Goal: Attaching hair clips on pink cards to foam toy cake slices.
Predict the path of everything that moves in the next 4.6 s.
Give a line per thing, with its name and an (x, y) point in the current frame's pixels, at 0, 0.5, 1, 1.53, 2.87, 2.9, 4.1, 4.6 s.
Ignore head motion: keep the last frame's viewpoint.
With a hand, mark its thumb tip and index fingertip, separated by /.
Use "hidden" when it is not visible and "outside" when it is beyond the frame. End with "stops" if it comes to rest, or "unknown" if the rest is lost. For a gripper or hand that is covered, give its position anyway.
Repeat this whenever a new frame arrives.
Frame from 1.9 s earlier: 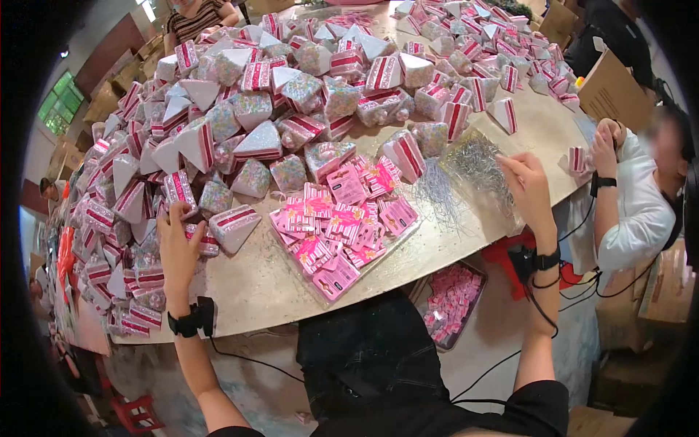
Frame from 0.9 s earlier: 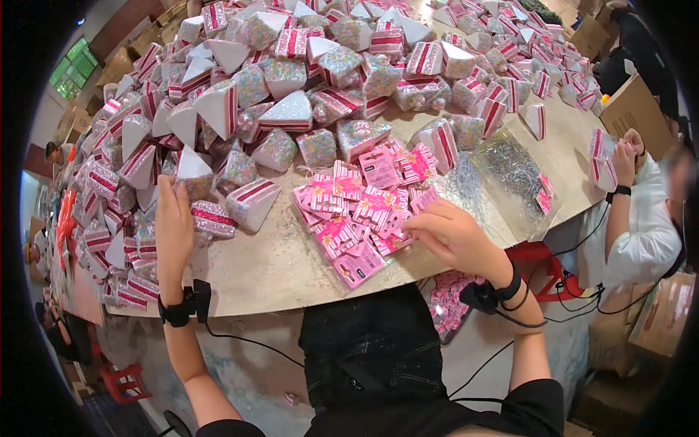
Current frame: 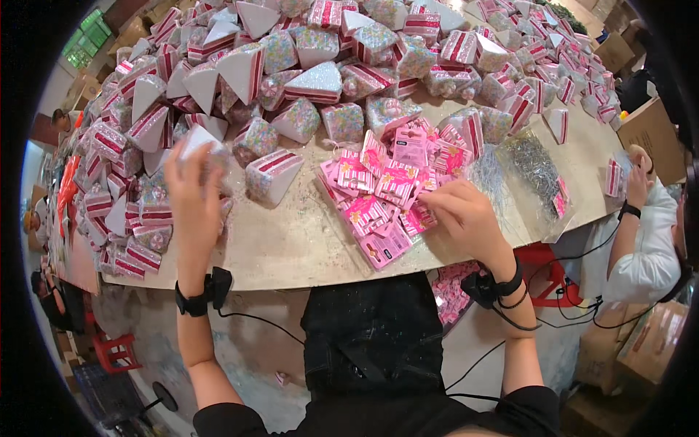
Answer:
foam cake slice with sprinkles: (203, 155) (281, 228) (286, 226) (291, 224) (371, 320) (374, 314) stops
pink header card: hidden hidden (406, 145) (408, 148) (406, 348) (403, 348) (389, 348) (396, 338)
left hand: (210, 170)/(206, 142) (307, 248)/(294, 238) (311, 247)/(295, 235) (313, 244)/(296, 232) (349, 334)/(343, 294) (350, 336)/(347, 292) (350, 342)/(348, 329) (352, 351)/(364, 332)
right hand: (435, 206)/(426, 195) (438, 175)/(440, 170) (411, 141)/(418, 136) (415, 149)/(421, 146) (388, 339)/(382, 335) (383, 338)/(377, 334) (371, 349)/(368, 347) (373, 347)/(371, 345)

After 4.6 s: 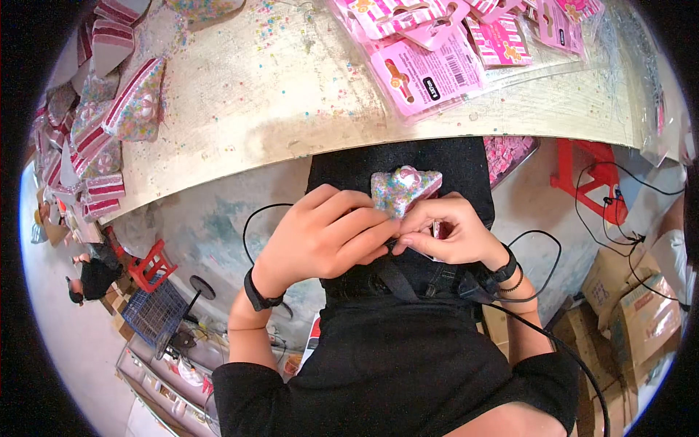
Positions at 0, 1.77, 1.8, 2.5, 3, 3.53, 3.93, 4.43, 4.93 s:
foam cake slice with sprinkles: (403, 190) (409, 215) (410, 215) (411, 216) (414, 216) (417, 217) (443, 204) (620, 164) (658, 152)
pink header card: (439, 232) (462, 212) (463, 211) (464, 208) (465, 212) (465, 189) hidden hidden hidden
left hand: (375, 247)/(394, 224) (400, 239)/(412, 200) (400, 239)/(411, 200) (398, 248)/(416, 202) (399, 253)/(422, 210) (404, 249)/(429, 210) (411, 250)/(437, 211) (420, 292)/(389, 104) (328, 52)/(248, 18)
right hand: (405, 242)/(402, 239) (437, 210)/(445, 204) (436, 212)/(445, 206) (439, 211)/(446, 204) (444, 214)/(452, 205) (445, 221)/(441, 205) (453, 211)/(444, 178) (617, 215)/(658, 178) unknown

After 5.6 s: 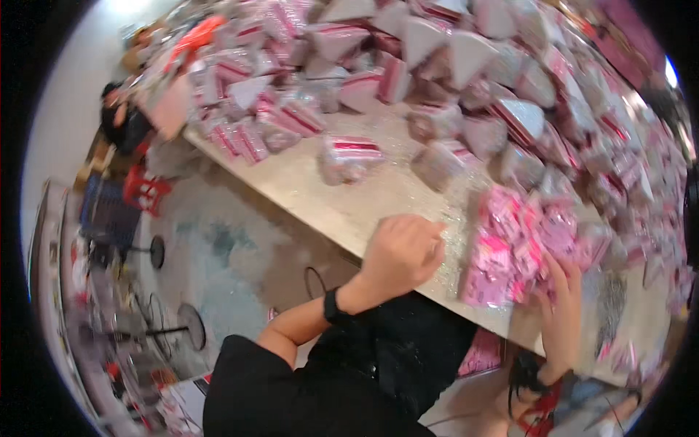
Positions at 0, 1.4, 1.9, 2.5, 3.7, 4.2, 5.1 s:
pink header card: hidden (516, 277) (463, 335) (459, 328) (458, 323) (454, 324) (463, 329)
left hand: (434, 244)/(440, 229) (433, 260)/(441, 254) (445, 371)/(465, 363) (433, 346)/(458, 339) (476, 296)/(485, 290) (473, 281)/(505, 268) (483, 279)/(515, 267)
right hand: (539, 297)/(550, 261) (533, 303)/(536, 303) (469, 357)/(479, 357) (577, 371)/(576, 372) (610, 326)/(614, 323) (628, 335)/(631, 334) (627, 344)/(630, 343)

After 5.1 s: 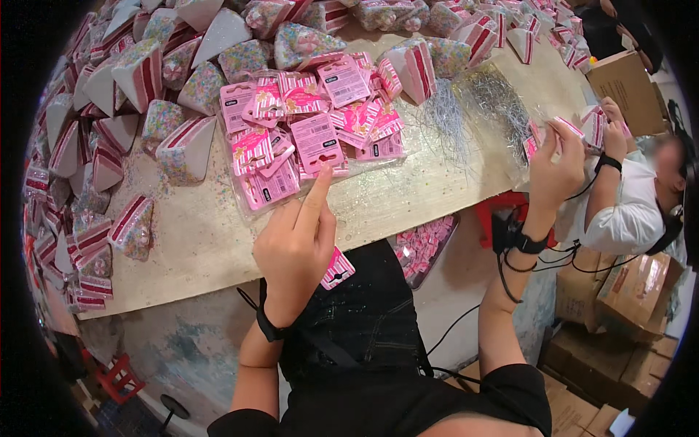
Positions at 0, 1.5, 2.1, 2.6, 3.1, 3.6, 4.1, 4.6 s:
pink header card: (335, 268) (337, 271) (338, 272) (338, 273) (341, 280) (352, 271) (354, 265) (360, 255)
left hand: (313, 206)/(326, 168) (316, 211)/(333, 171) (319, 211)/(333, 172) (324, 213)/(336, 175) (358, 296)/(345, 244) (356, 297)/(361, 253) (357, 286)/(375, 262) (353, 284)/(372, 263)
right hand: (552, 128)/(556, 124) (459, 168)/(453, 151) (487, 163)/(486, 152) (490, 174)/(481, 165) (401, 307)/(396, 304) (377, 286)/(377, 277) (378, 276)/(384, 270) (373, 277)/(381, 269)

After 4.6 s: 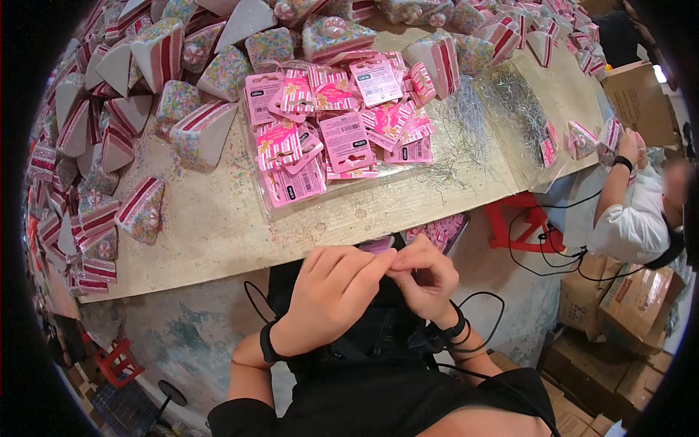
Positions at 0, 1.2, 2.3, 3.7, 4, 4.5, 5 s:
foam cake slice with sprinkles: (203, 134) (203, 134) (203, 134) (319, 279) (327, 280) (329, 277) (332, 275)
pink header card: (377, 246) hidden (356, 257) (390, 277) (366, 295) (362, 286) (365, 281)
left hand: (368, 275)/(390, 254) (362, 305)/(364, 298) (345, 278)/(349, 290) (310, 297)/(319, 312) (326, 300)/(339, 314) (332, 301)/(346, 302) (334, 300)/(348, 302)
right hand: (388, 269)/(397, 261) (378, 311)/(390, 311) (355, 279)/(356, 276) (391, 284)/(391, 282) (373, 296)/(374, 290) (363, 282)/(367, 275) (366, 277)/(369, 271)

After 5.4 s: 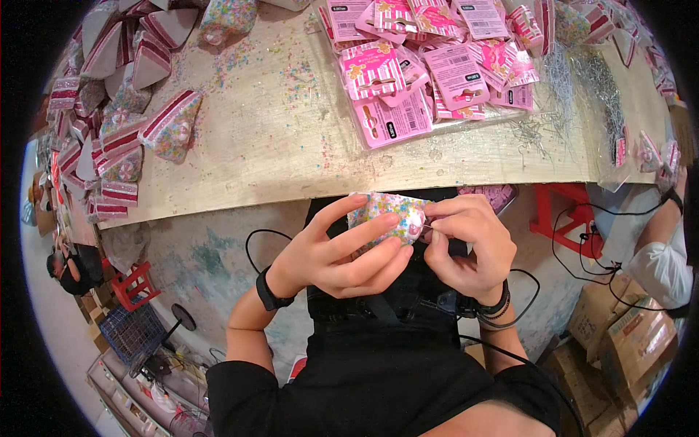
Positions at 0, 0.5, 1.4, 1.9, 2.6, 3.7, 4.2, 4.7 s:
foam cake slice with sprinkles: (388, 219) (386, 215) (396, 242) (400, 240) (520, 233) hidden hidden hidden
pink header card: (427, 233) (428, 227) (449, 265) (454, 268) hidden hidden hidden hidden
left hand: (386, 250)/(401, 253) (391, 249)/(404, 251) (394, 265)/(406, 273) (397, 267)/(406, 271) (396, 267)/(393, 273) outside/(232, 426) unknown
right hand: (427, 229)/(438, 222) (431, 229)/(435, 215) (427, 258)/(435, 251) (440, 263)/(437, 258) (564, 238)/(549, 238) (558, 137)/(559, 125) (552, 130)/(557, 116) (538, 123)/(544, 110)

